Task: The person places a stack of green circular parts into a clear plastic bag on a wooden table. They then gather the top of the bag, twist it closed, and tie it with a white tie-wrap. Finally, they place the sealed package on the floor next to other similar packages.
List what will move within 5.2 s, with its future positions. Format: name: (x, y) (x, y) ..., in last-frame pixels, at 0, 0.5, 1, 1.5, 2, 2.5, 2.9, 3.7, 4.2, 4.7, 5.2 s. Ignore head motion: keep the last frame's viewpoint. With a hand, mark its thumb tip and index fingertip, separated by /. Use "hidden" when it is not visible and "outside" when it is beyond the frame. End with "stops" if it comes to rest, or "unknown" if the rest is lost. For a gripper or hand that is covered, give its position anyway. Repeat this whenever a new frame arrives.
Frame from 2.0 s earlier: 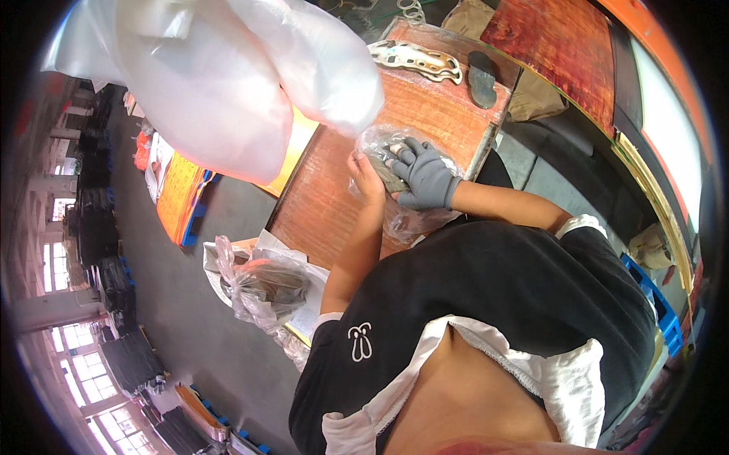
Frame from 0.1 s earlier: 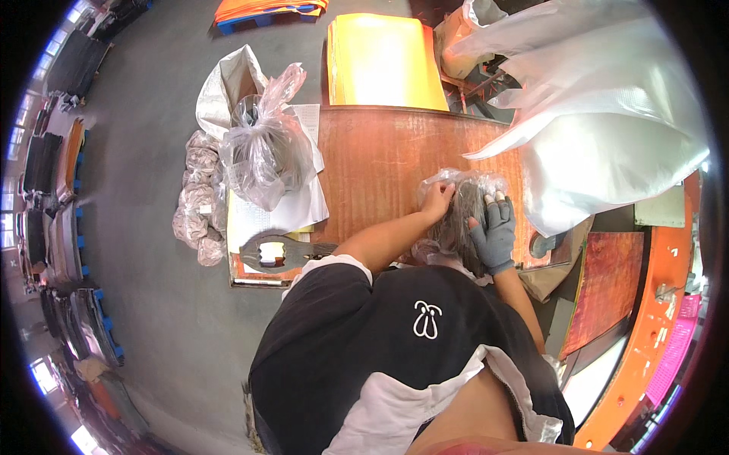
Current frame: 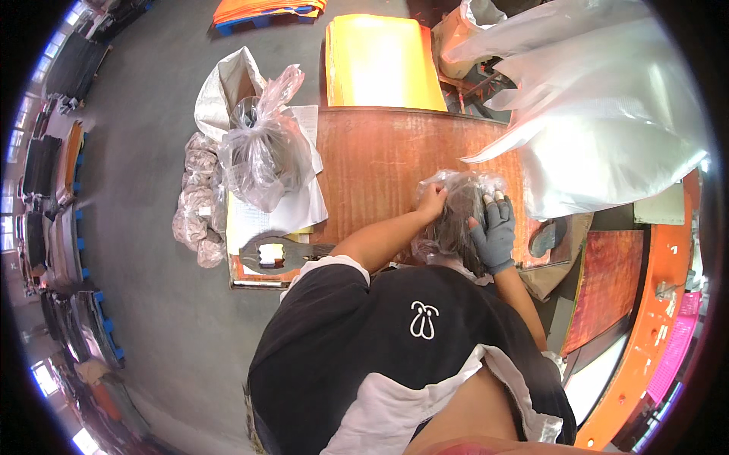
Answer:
clear plastic bag: (456, 218) (451, 218) (450, 222) (447, 223) (453, 218) (461, 217) (464, 221) (471, 226) (477, 230) (473, 227) (475, 233)
stack of olive green flat parts: (464, 216) (461, 217) (468, 224) (465, 225) (472, 222) (476, 232) (476, 232) (481, 238) (480, 240) (479, 241) (474, 237)
left hand: (447, 191)/(442, 193) (433, 197)/(433, 199) (419, 174)/(418, 176) (458, 182)/(453, 187) (451, 170)/(443, 168) (454, 146)/(454, 151) (450, 130)/(447, 132) (473, 231)/(475, 223) (461, 243)/(460, 239) (457, 245)/(456, 241) (448, 231)/(447, 226)
right hand: (472, 220)/(488, 197) (472, 221)/(488, 196) (468, 225)/(485, 200) (468, 227)/(491, 200) (470, 234)/(475, 225) (495, 238)/(506, 231) (516, 237)/(511, 242) (483, 278)/(494, 270) (489, 292)/(499, 287) (484, 279)/(485, 276) (484, 305)/(491, 306)

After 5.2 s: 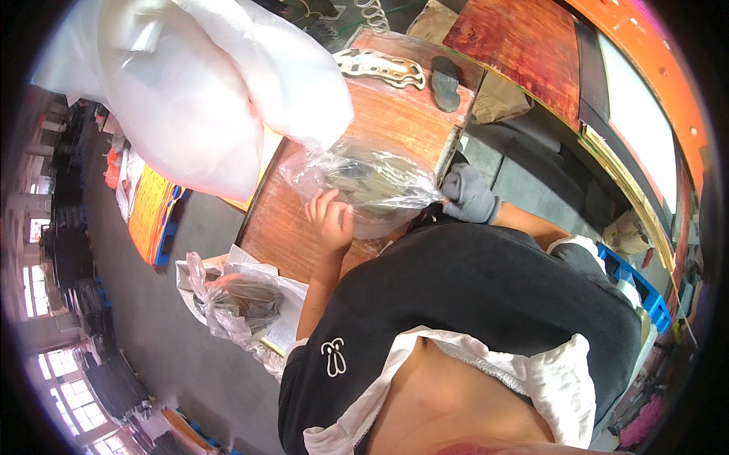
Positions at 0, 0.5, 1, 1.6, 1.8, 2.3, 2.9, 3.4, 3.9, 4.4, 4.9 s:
left hand: (351, 208)/(346, 208) (344, 162)/(336, 144) (351, 171)/(337, 150) (342, 186)/(332, 186) (334, 185)/(333, 192) (333, 184)/(324, 172) (352, 161)/(345, 143) (299, 148)/(294, 140) (365, 167)/(352, 146) (368, 170)/(352, 147) (369, 173)/(354, 149)
right hand: (448, 203)/(453, 196) (434, 209)/(436, 184) (445, 225)/(443, 216) (438, 210)/(436, 187) (430, 199)/(437, 192) (434, 194)/(439, 177) (374, 210)/(367, 173) (379, 213)/(370, 179) (413, 155)/(410, 153) (396, 148)/(400, 152) (352, 137)/(351, 135)

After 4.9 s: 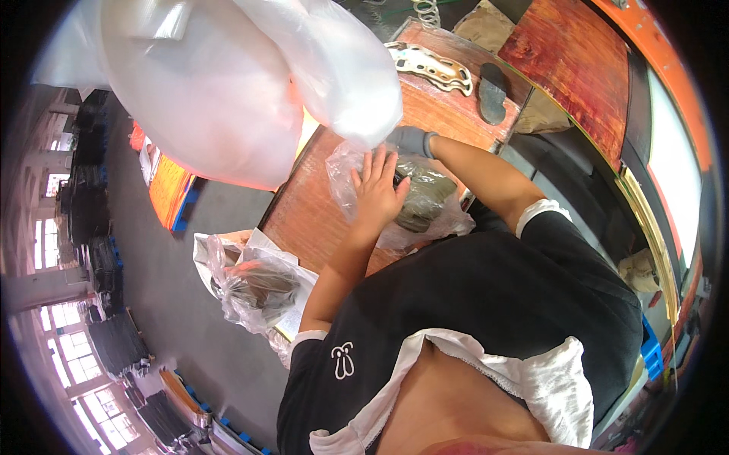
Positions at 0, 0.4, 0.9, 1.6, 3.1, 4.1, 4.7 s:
clear plastic bag: (404, 193) (406, 199) (411, 199) (406, 198) (391, 203) (396, 193) (382, 194)
stack of olive green flat parts: (412, 196) (416, 199) (417, 197) (417, 195) (408, 194) (415, 193) (391, 180)
left hand: (406, 181)/(393, 154) (409, 186)/(393, 158) (412, 183)/(395, 157) (406, 177)/(388, 153) (370, 162)/(365, 144) (391, 166)/(385, 149) (350, 172)/(347, 164)
right hand: (391, 136)/(390, 133) (392, 141)/(389, 136) (389, 142)/(391, 133) (456, 190)/(444, 195) (397, 222)/(392, 186) (411, 233)/(401, 197) (386, 205)/(383, 168)

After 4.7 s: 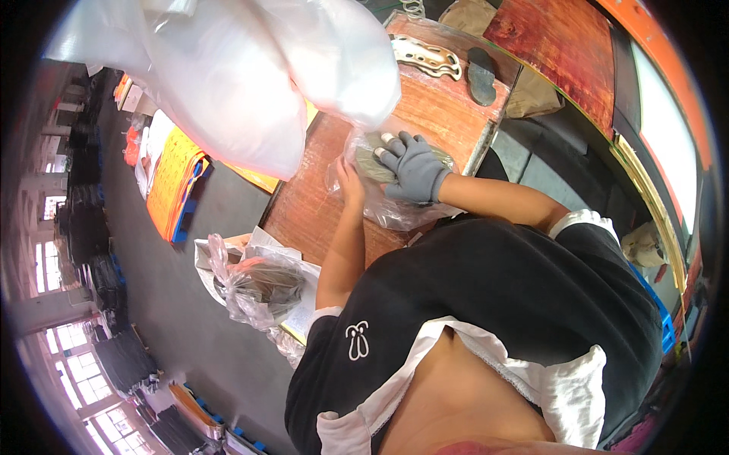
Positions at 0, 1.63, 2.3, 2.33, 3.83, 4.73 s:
left hand: (348, 162)/(344, 155) (371, 169)/(378, 172) (368, 165)/(369, 162) (365, 168)/(364, 165) (361, 156)/(360, 153) (368, 160)/(366, 162)

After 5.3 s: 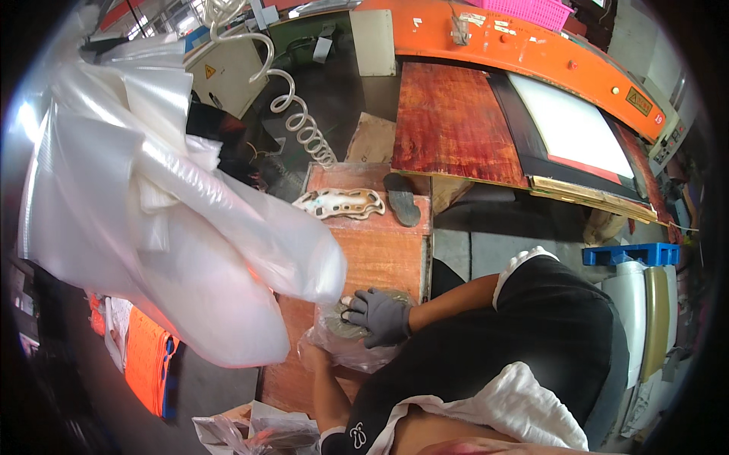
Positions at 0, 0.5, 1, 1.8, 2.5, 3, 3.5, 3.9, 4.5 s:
clear plastic bag: (351, 332) (351, 328) (347, 328) (375, 328) (370, 321) (373, 320) (376, 314) (378, 307) (373, 318)
stack of olive green flat parts: (359, 320) (359, 316) (356, 320) (378, 329) (373, 324) stops
left hand: (318, 332)/(314, 335) (311, 308)/(309, 304) (331, 310)/(331, 308) (375, 317)/(350, 300) (381, 323)/(360, 305) stops
right hand: (368, 343)/(348, 316) (365, 342)/(347, 315) (366, 343)/(349, 316) (365, 318)/(347, 308) (381, 271)/(385, 271) (399, 310)/(388, 303) (407, 266)/(405, 271) (401, 227)/(404, 228) (340, 296)/(340, 293)

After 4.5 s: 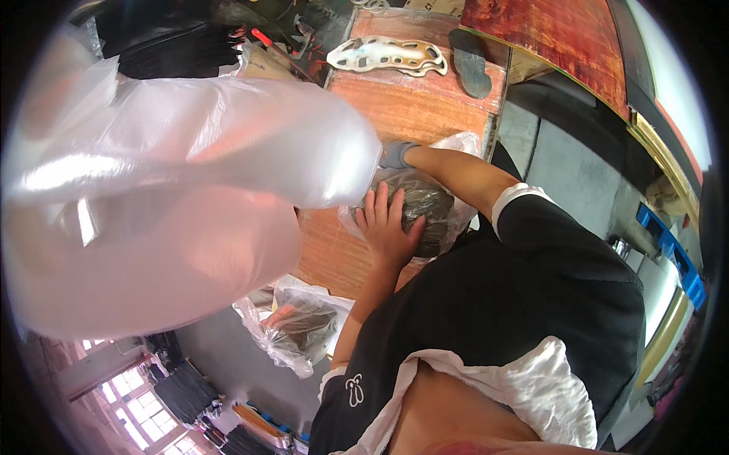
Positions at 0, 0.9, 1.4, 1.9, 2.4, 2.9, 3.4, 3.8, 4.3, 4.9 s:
clear plastic bag: (412, 199) (426, 198) (417, 194) (412, 187) (410, 190) (424, 177) (427, 155) (422, 157) (417, 164) (380, 244)
stack of olive green flat parts: (410, 212) (415, 215) (408, 213) (402, 197) (405, 191) (418, 180) (429, 163) (426, 164) (421, 170) (370, 249)
left hand: (421, 218)/(400, 190) (420, 218)/(397, 192) (385, 221)/(371, 206) (379, 212)/(388, 206) (360, 187)/(377, 169) (365, 182)/(380, 170) (347, 186)/(365, 169) (384, 177)/(389, 175) (372, 194)/(370, 191) (330, 246)/(314, 240)
right hand: (381, 162)/(382, 156) (371, 169)/(363, 145) (384, 252)/(358, 217) (390, 239)/(366, 210) (398, 216)/(374, 185) (417, 153)/(395, 128) (432, 122)/(431, 105) (433, 120)/(428, 110) (442, 132)/(436, 134) (379, 210)/(373, 218)

